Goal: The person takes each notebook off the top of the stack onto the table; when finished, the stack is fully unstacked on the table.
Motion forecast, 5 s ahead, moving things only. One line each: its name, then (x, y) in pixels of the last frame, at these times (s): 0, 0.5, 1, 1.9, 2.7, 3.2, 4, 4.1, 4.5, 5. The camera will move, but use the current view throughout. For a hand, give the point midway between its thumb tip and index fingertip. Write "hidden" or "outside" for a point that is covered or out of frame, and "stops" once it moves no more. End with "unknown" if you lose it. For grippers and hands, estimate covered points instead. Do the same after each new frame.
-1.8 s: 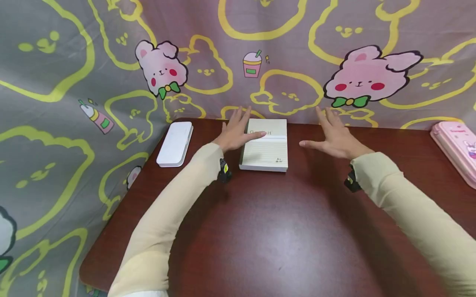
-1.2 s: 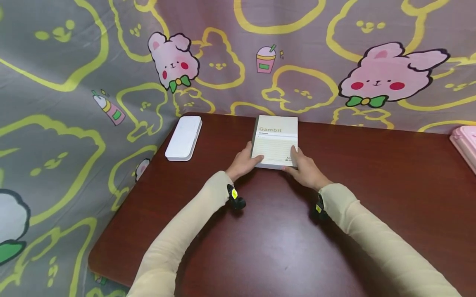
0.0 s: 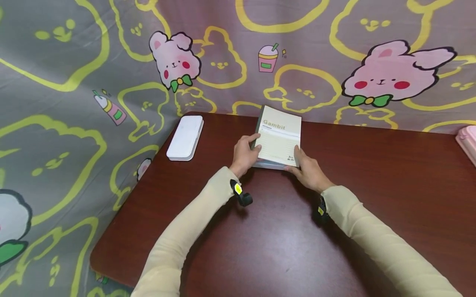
beige Gambit notebook: (278, 135) (262, 130) (237, 126) (222, 129) (230, 141) stops
left hand: (260, 139) (242, 135) (217, 133) (202, 135) (211, 142) (212, 146) (262, 149) stops

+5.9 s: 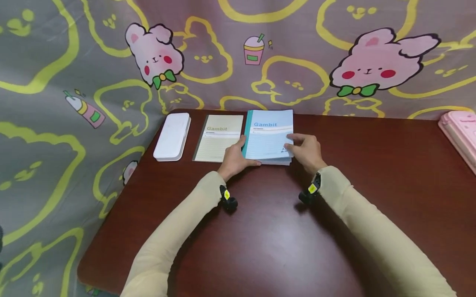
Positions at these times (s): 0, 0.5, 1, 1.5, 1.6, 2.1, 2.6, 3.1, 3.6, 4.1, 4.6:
blue Gambit notebook: (268, 134) (278, 132) (304, 123) (334, 126) (338, 127) (340, 127) (327, 137) (322, 142) stops
right hand: (286, 140) (293, 139) (321, 133) (352, 136) (358, 136) (358, 138) (344, 145) (339, 150) (330, 146) (282, 146) (285, 145)

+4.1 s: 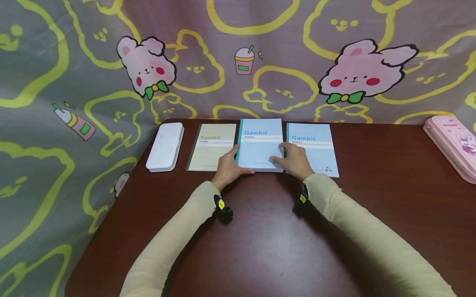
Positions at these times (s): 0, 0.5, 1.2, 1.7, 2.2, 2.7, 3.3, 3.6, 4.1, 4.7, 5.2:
blue Gambit notebook: (260, 143) (261, 143) (262, 138) (311, 131) (379, 140) (394, 144) (379, 151) (374, 152) (371, 155) stops
right hand: (275, 152) (277, 152) (282, 142) (333, 137) (404, 146) (420, 149) (406, 158) (401, 158) (397, 164) (360, 149) (273, 158)

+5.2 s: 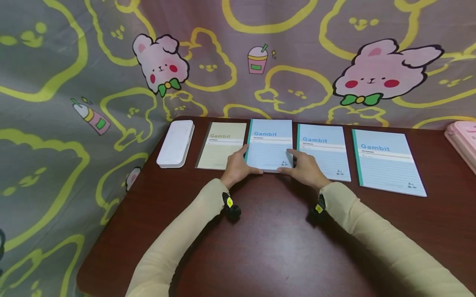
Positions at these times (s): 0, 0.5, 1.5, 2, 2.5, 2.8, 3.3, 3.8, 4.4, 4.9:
blue Gambit notebook: (269, 144) (269, 143) (253, 140) (217, 177) (207, 202) (206, 207) stops
left hand: (255, 157) (257, 152) (236, 146) (196, 186) (185, 212) (185, 216) (184, 218) (183, 217) (236, 157) (258, 152)
right hand: (284, 159) (285, 161) (284, 170) (283, 168) (284, 169) (285, 172) (285, 172) (284, 171) (282, 169) (282, 167)

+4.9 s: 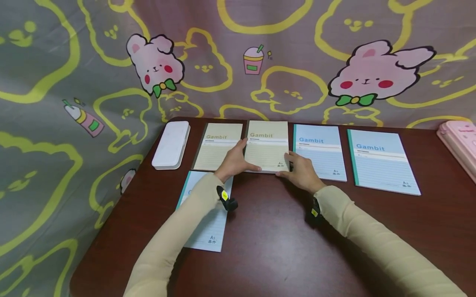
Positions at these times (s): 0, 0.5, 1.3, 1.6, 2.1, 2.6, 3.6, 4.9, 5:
beige Gambit notebook: (266, 145) (266, 145) (265, 146) (267, 146) (266, 145) (278, 141) (271, 220) (263, 223) (263, 223)
right hand: (279, 167) (280, 171) (281, 163) (284, 155) (283, 150) (298, 149) (294, 233) (283, 200) (285, 182)

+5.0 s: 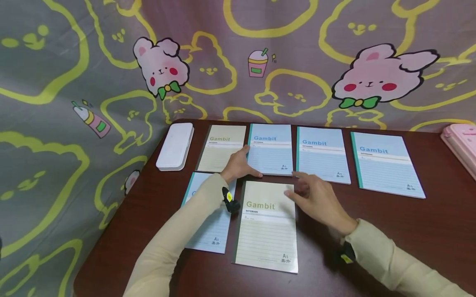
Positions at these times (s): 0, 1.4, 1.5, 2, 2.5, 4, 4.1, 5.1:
blue Gambit notebook: (269, 149) (271, 149) (270, 148) (270, 147) (275, 142) (346, 206) (349, 211) (339, 229)
right hand: (289, 184) (284, 158) (285, 154) (286, 150) (292, 143) (378, 215) (381, 221) (362, 245)

